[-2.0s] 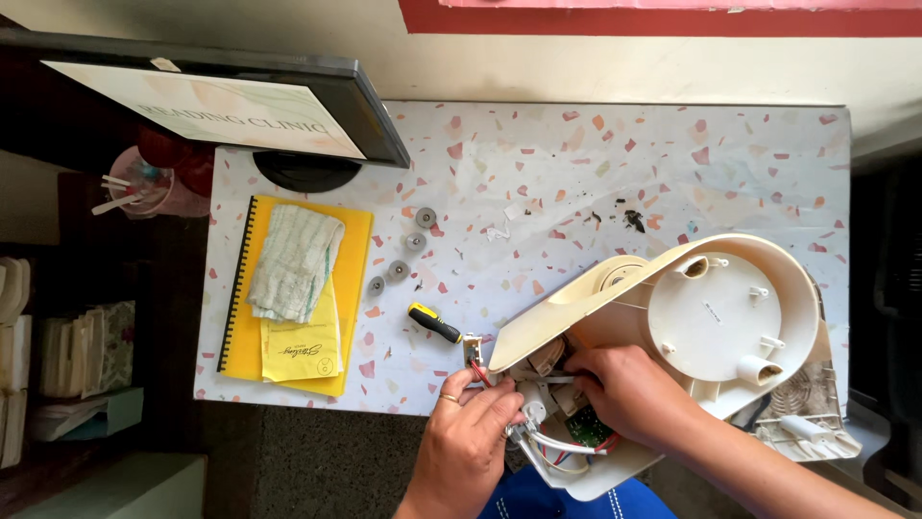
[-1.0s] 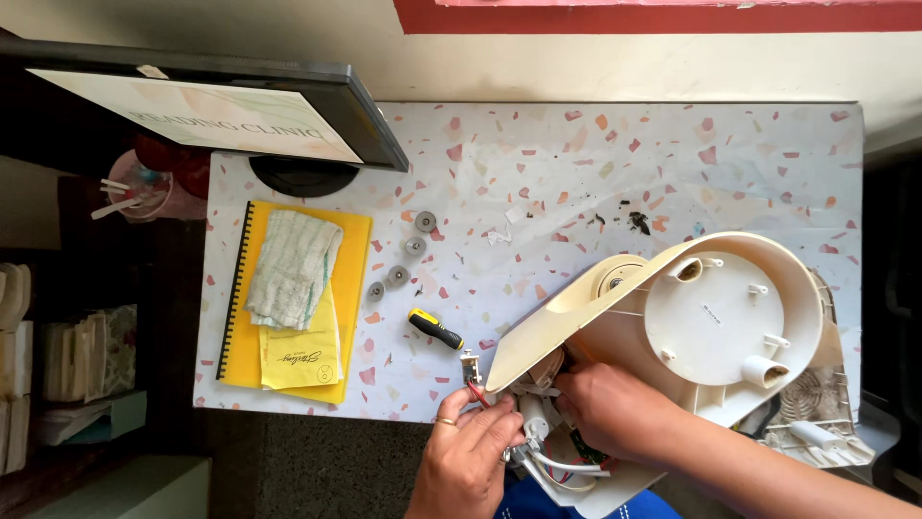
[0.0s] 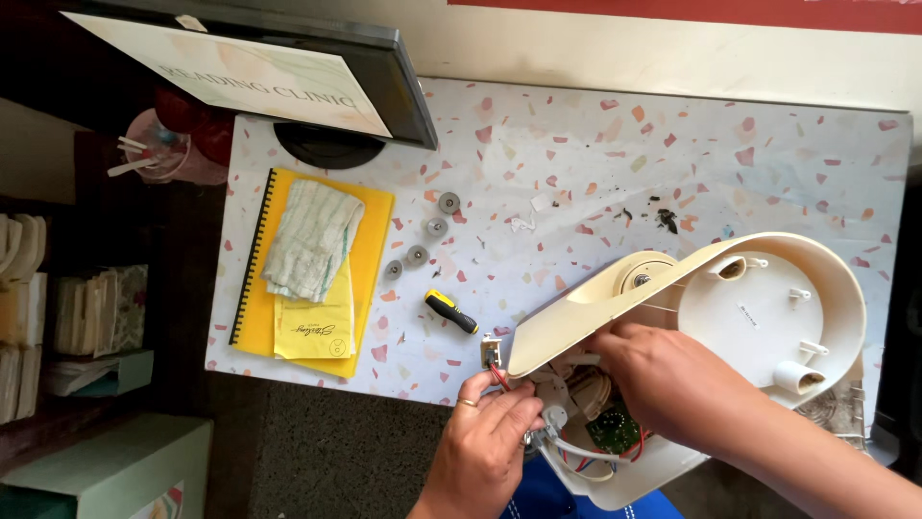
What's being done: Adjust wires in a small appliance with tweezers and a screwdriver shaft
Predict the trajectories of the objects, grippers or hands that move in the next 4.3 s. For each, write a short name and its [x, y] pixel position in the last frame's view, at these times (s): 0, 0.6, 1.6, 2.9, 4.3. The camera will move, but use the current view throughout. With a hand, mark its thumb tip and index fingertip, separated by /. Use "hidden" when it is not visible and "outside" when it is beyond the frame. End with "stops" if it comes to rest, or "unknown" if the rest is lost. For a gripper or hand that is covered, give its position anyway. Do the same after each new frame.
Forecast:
cream plastic appliance housing: [684, 360] [691, 359] [686, 353] [645, 332] [701, 372]
left hand: [525, 412]/[540, 405] [531, 414]/[545, 404] [525, 429]/[544, 415] [525, 427]/[535, 415] [506, 392]/[537, 375]
right hand: [633, 374]/[590, 364] [593, 369]/[557, 352] [576, 361]/[568, 366] [566, 358]/[536, 352] [575, 342]/[561, 336]

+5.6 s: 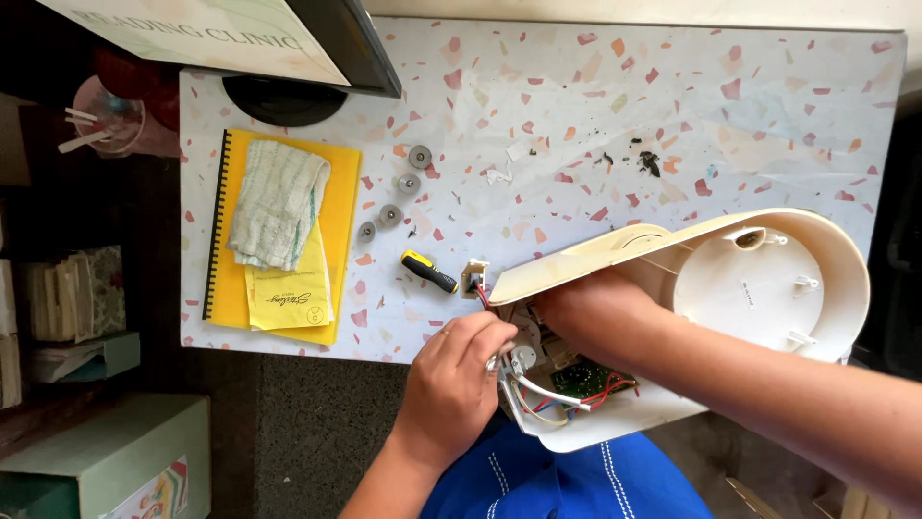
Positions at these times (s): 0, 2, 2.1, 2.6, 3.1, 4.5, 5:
cream plastic appliance housing: [677, 320] [653, 291] [655, 299] [679, 345] [687, 374] [685, 349] [680, 319]
metal tweezers: hidden [626, 408] [628, 403] [614, 391] [623, 410] [690, 376] [689, 354]
left hand: [492, 343]/[510, 328] [491, 342]/[477, 292] [493, 346]/[479, 296] [505, 369]/[488, 315] [511, 381]/[495, 332] [504, 351]/[487, 306] [496, 326]/[482, 281]
right hand: [563, 292]/[543, 282] [676, 437]/[663, 383] [650, 447]/[637, 383] [625, 401]/[625, 384] [637, 422]/[634, 403] [704, 404]/[693, 369] [704, 382]/[694, 344]

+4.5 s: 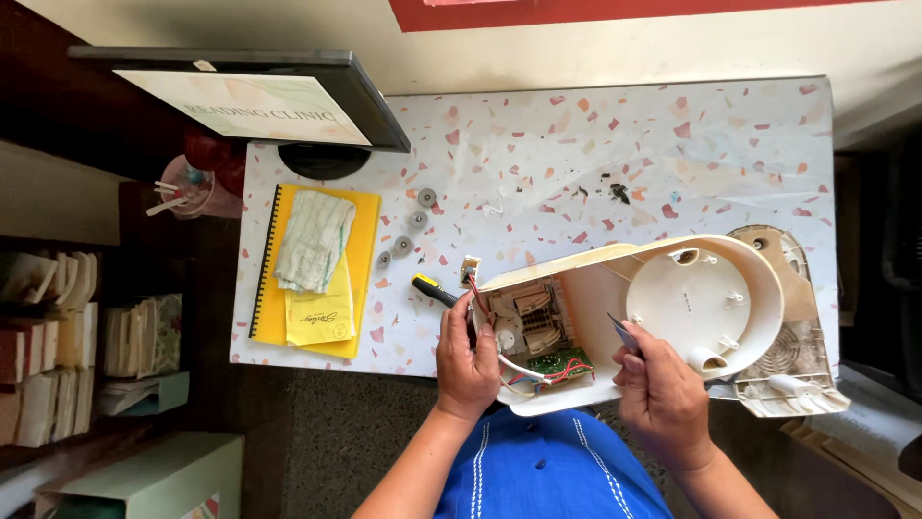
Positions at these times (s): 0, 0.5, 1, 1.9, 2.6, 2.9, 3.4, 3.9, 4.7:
cream plastic appliance housing: [628, 320] [625, 298] [624, 282] [620, 292] [614, 295] [618, 295] [622, 285] [615, 290] [616, 294]
metal tweezers: [625, 334] [619, 314] [650, 310] [674, 314] [676, 309] [665, 312] [659, 316] [657, 313] [635, 315]
metal screwdriver shaft: hidden hidden [485, 340] [522, 362] [525, 363] [511, 353] [473, 339] [442, 354] [483, 363]
left hand: [484, 329]/[469, 294] [477, 310]/[466, 276] [523, 324]/[531, 307] [545, 351]/[569, 338] [522, 363]/[548, 340] [514, 358]/[522, 338] [508, 331]/[517, 316] [470, 345]/[482, 323] [500, 367]/[483, 314]
right hand: [638, 357]/[627, 328] [632, 334]/[622, 305] [656, 329]/[649, 299] [682, 320]/[662, 297] [685, 317]/[665, 290] [673, 323]/[656, 292] [663, 327]/[654, 301] [657, 323]/[651, 298] [641, 322]/[633, 299]

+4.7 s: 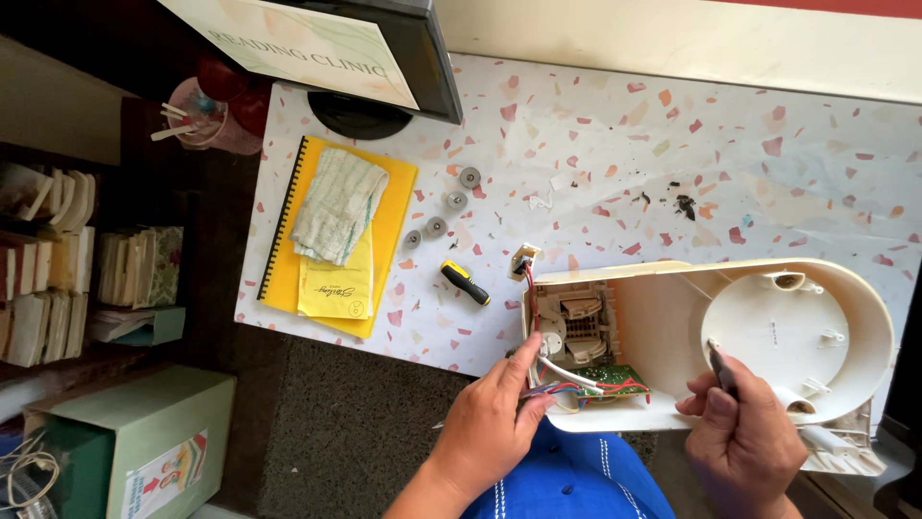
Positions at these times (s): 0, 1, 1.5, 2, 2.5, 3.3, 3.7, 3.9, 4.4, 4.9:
cream plastic appliance housing: [703, 346] [694, 311] [695, 308] [709, 314] [726, 322] [714, 336] [715, 341] [713, 348] [699, 358] [695, 361]
metal tweezers: [722, 373] [651, 371] [649, 373] [638, 353] [647, 354] [645, 361] [682, 370] [727, 401] [567, 403] [586, 475]
metal screwdriver shaft: [530, 392] [534, 385] [532, 386] [529, 382] [534, 379] [495, 376] [499, 370] [502, 368] [508, 370] [486, 365]
left hand: [548, 400]/[537, 336] [549, 397]/[540, 338] [548, 403]/[525, 333] [549, 396]/[532, 330] [545, 391]/[538, 333] [536, 389]/[505, 338] [542, 389]/[519, 339] [547, 393]/[526, 340] [553, 402]/[530, 347] [511, 369]/[519, 350]
right hand: [729, 385]/[720, 354] [676, 379]/[663, 347] [668, 381]/[659, 348] [664, 359]/[659, 338] [670, 366]/[667, 338] [667, 379]/[665, 347] [685, 375]/[688, 351] [702, 385]/[699, 393] [564, 450]/[548, 432] outside/[579, 419]

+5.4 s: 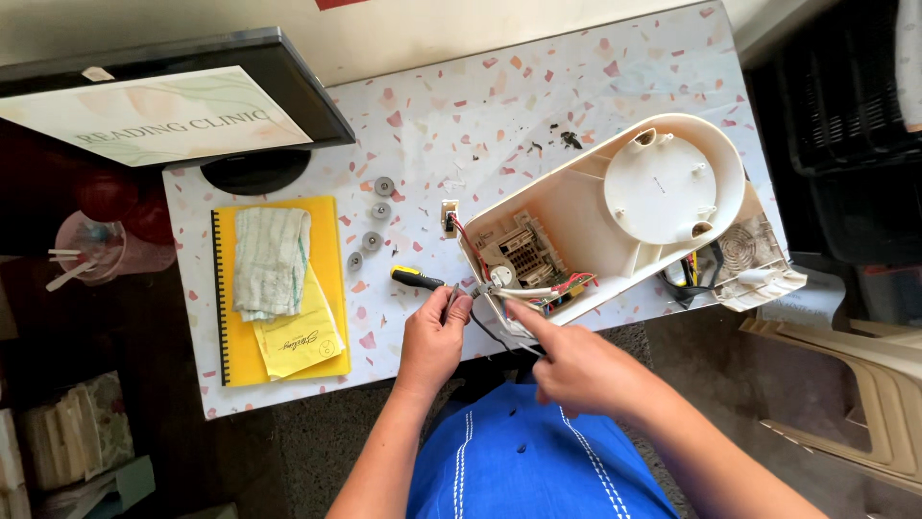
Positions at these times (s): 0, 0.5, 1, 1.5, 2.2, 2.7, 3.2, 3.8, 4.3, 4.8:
metal tweezers: [536, 352] [539, 312] [542, 336] [532, 346] [552, 355] [595, 348] [565, 352] [602, 333] [602, 331] [550, 307]
metal screwdriver shaft: [449, 303] [456, 299] [456, 299] [453, 299] hidden hidden hidden [461, 354] [463, 355] hidden
left hand: [463, 298]/[468, 306] [467, 297]/[472, 310] [470, 298]/[473, 310] [466, 303]/[465, 318] [464, 304]/[463, 320] [462, 302]/[460, 320] [500, 333]/[513, 313] [512, 334]/[507, 329] [513, 332]/[515, 327] [513, 332]/[514, 325]
right hand: [545, 366]/[510, 313] [559, 342]/[520, 296] [566, 348]/[525, 311] [559, 352]/[519, 324] [580, 360]/[524, 328] [598, 357]/[573, 305] [577, 357]/[540, 324] [616, 342]/[577, 308] [615, 343]/[576, 308] [571, 288]/[527, 268]

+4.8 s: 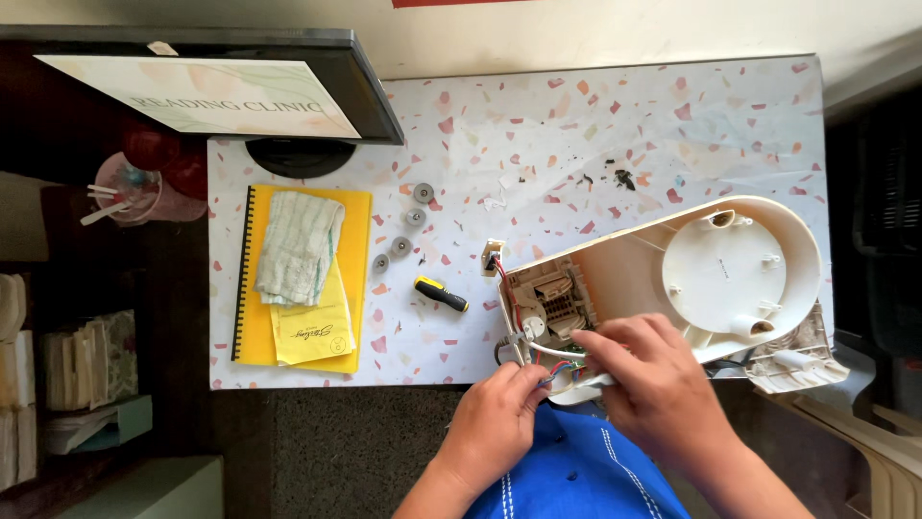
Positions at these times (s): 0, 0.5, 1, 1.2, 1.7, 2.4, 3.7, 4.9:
metal tweezers: [594, 381] [558, 387] [558, 390] [558, 389] [557, 389] [570, 379] [579, 366] [602, 355]
metal screwdriver shaft: hidden hidden hidden hidden hidden [518, 383] [412, 364] [439, 328]
left hand: [545, 390]/[547, 380] [544, 384]/[545, 380] [541, 384]/[548, 373] [540, 384]/[547, 372] [540, 385]/[547, 373] [534, 382]/[532, 380] [411, 358]/[417, 344] [446, 359]/[444, 337]
right hand: [620, 364]/[577, 335] [582, 378]/[550, 361] [581, 383]/[556, 369] [583, 381]/[556, 368] [583, 381]/[553, 366] [588, 357]/[555, 339] [589, 345]/[568, 332] [618, 354]/[584, 317]

